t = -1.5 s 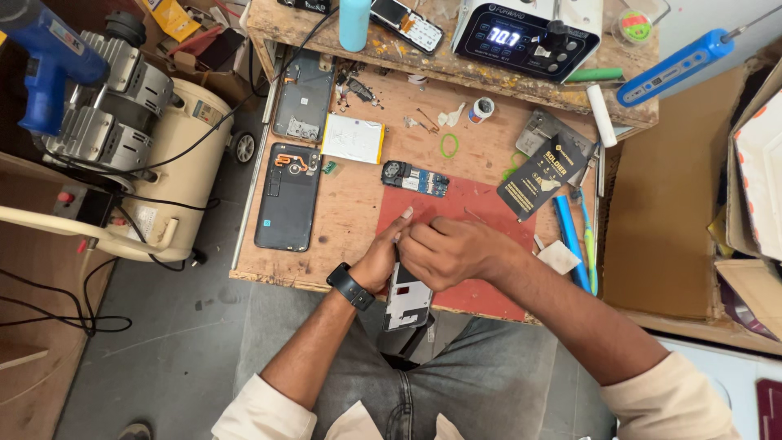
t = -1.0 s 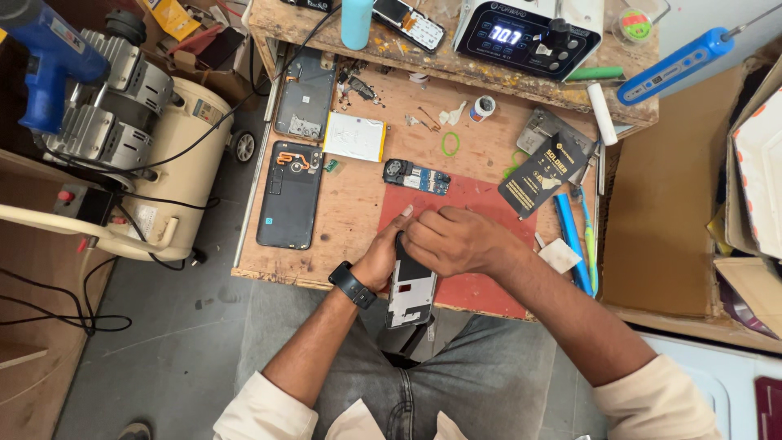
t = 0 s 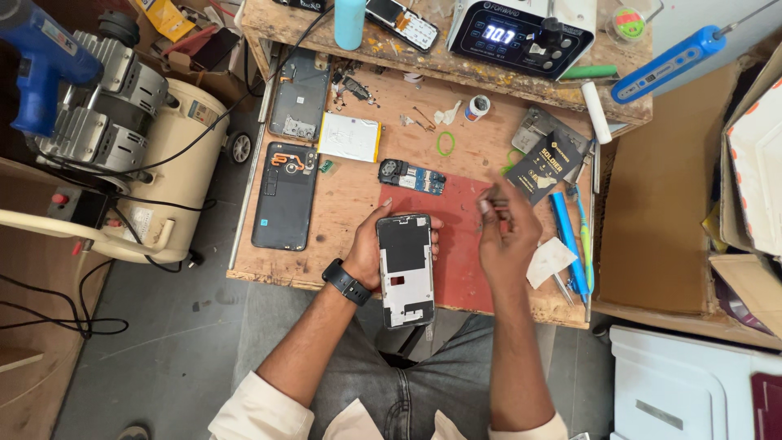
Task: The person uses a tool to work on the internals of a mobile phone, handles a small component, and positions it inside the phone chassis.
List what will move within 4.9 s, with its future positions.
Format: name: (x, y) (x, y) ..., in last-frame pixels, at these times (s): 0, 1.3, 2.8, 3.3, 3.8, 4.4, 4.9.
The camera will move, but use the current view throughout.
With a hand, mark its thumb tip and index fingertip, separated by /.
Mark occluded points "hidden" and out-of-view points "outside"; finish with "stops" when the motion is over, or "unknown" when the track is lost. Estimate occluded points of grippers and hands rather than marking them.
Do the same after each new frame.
left hand: (389, 199)/(437, 223) (388, 204)/(411, 216) (391, 203)/(405, 218) (389, 207)/(411, 216) stops
right hand: (486, 204)/(490, 174) (397, 225)/(406, 220) (394, 228)/(402, 224) (397, 224)/(409, 222) (398, 224)/(408, 223) stops

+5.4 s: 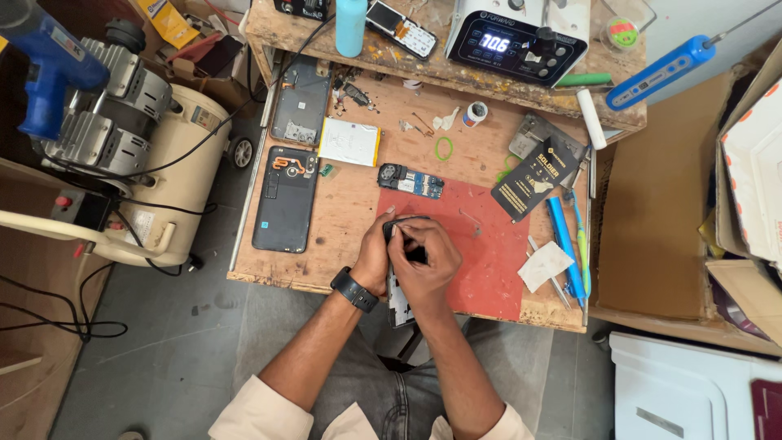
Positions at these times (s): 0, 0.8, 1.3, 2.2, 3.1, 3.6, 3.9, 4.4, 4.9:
black and silver phone chassis: (402, 273) (402, 272) (402, 271) (403, 273) (401, 277) (410, 273) (415, 274) (423, 277) (419, 280)
left hand: (389, 209)/(410, 220) (388, 213)/(412, 218) (389, 209)/(413, 219) (382, 203)/(419, 227) (390, 200)/(432, 224) (404, 203)/(413, 217) (409, 217)/(412, 214) (415, 223)/(412, 218) (416, 231)/(406, 233)
right hand: (397, 229)/(407, 230) (405, 226)/(414, 227) (400, 229)/(406, 230) (437, 228)/(441, 228) (434, 232)/(446, 219) (422, 238)/(435, 241) (425, 238)/(435, 241) (437, 238)/(454, 255) (430, 242)/(450, 258)

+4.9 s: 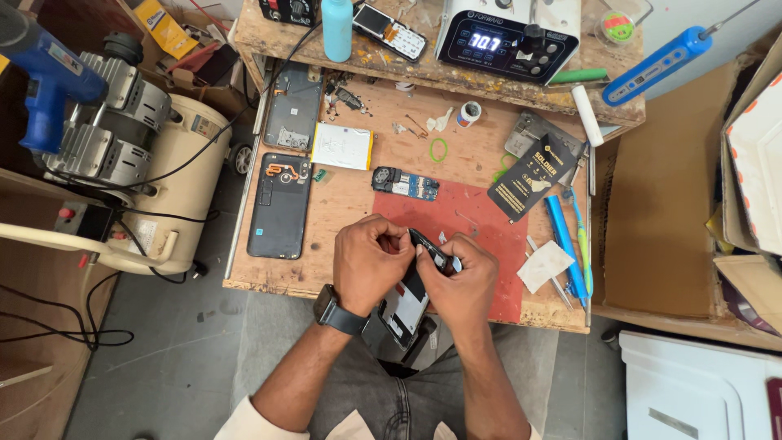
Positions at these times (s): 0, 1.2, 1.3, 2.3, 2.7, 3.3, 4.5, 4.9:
black and silver phone chassis: (413, 286) (411, 283) (411, 284) (411, 287) (410, 289) (417, 283) (396, 288) (395, 288)
left hand: (409, 236)/(399, 238) (390, 230)/(385, 230) (378, 222)/(378, 230) (404, 239)/(401, 239) (401, 244)/(392, 249) (384, 216)/(377, 225) (405, 268)/(384, 274) (403, 270)/(384, 274)
right hand: (423, 247)/(443, 262) (424, 243)/(438, 260) (425, 243)/(439, 261) (421, 246)/(440, 261) (415, 250)/(436, 262) (441, 241)/(450, 259) (428, 241)/(433, 237) (427, 240)/(437, 243)

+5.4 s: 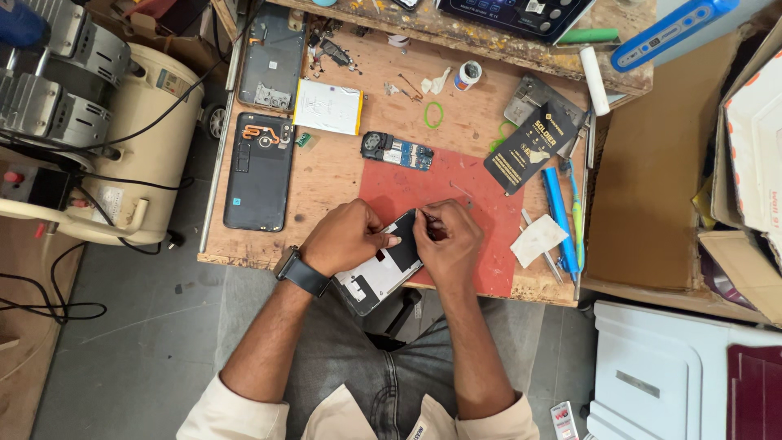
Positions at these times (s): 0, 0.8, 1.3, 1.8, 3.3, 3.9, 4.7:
black and silver phone chassis: (385, 262) (385, 263) (385, 263) (386, 264) (384, 266) (387, 264) (401, 257)
left hand: (395, 243)/(371, 249) (396, 246)/(370, 250) (395, 246)/(370, 250) (396, 246)/(372, 251) (394, 246)/(370, 247) (395, 243)/(376, 243) (408, 227)/(403, 227)
right hand: (420, 212)/(429, 213) (421, 213)/(427, 212) (422, 212)/(430, 211) (419, 214)/(423, 214) (412, 218)/(418, 220) (422, 212)/(427, 212) (436, 206)/(439, 204)

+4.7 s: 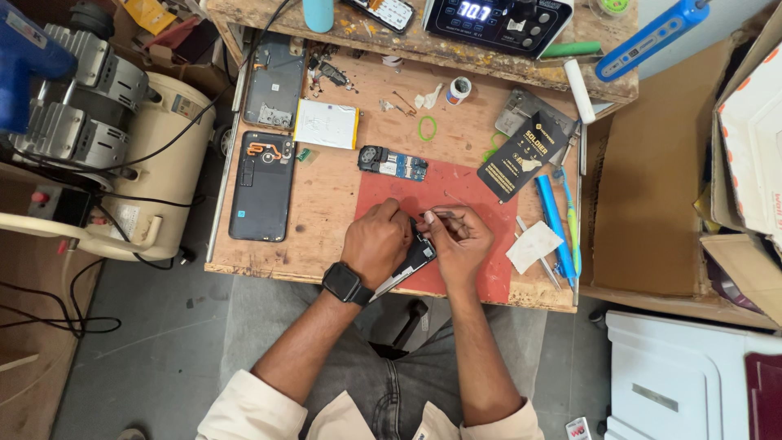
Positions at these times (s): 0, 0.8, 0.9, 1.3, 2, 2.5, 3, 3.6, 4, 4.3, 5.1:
left hand: (405, 235)/(400, 235) (349, 216)/(340, 164) (381, 228)/(357, 204) (400, 275)/(380, 246) (408, 256)/(393, 262) (408, 255)/(395, 257) (408, 254)/(402, 247) (408, 256)/(395, 255) (408, 253)/(401, 247) stops
right hand: (431, 214)/(434, 213) (428, 215)/(427, 210) (428, 215)/(427, 209) (425, 217)/(428, 214) (421, 217)/(427, 220) (411, 219)/(414, 223) (420, 216)/(421, 217) (420, 216)/(418, 216) (416, 216)/(419, 219) stops

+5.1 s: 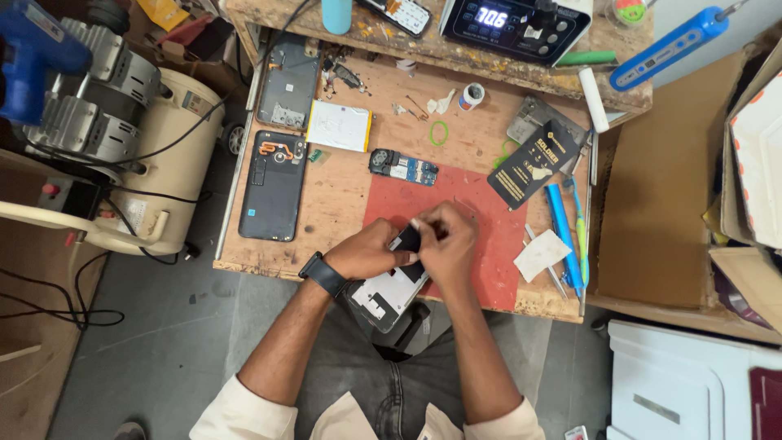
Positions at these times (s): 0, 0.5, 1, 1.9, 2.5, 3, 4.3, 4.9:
left hand: (413, 260)/(408, 249) (416, 259)/(412, 242) (414, 260)/(407, 252) (417, 261)/(404, 261) (415, 262)/(398, 265) (416, 260)/(407, 255) (418, 264)/(404, 262) (414, 262)/(405, 255)

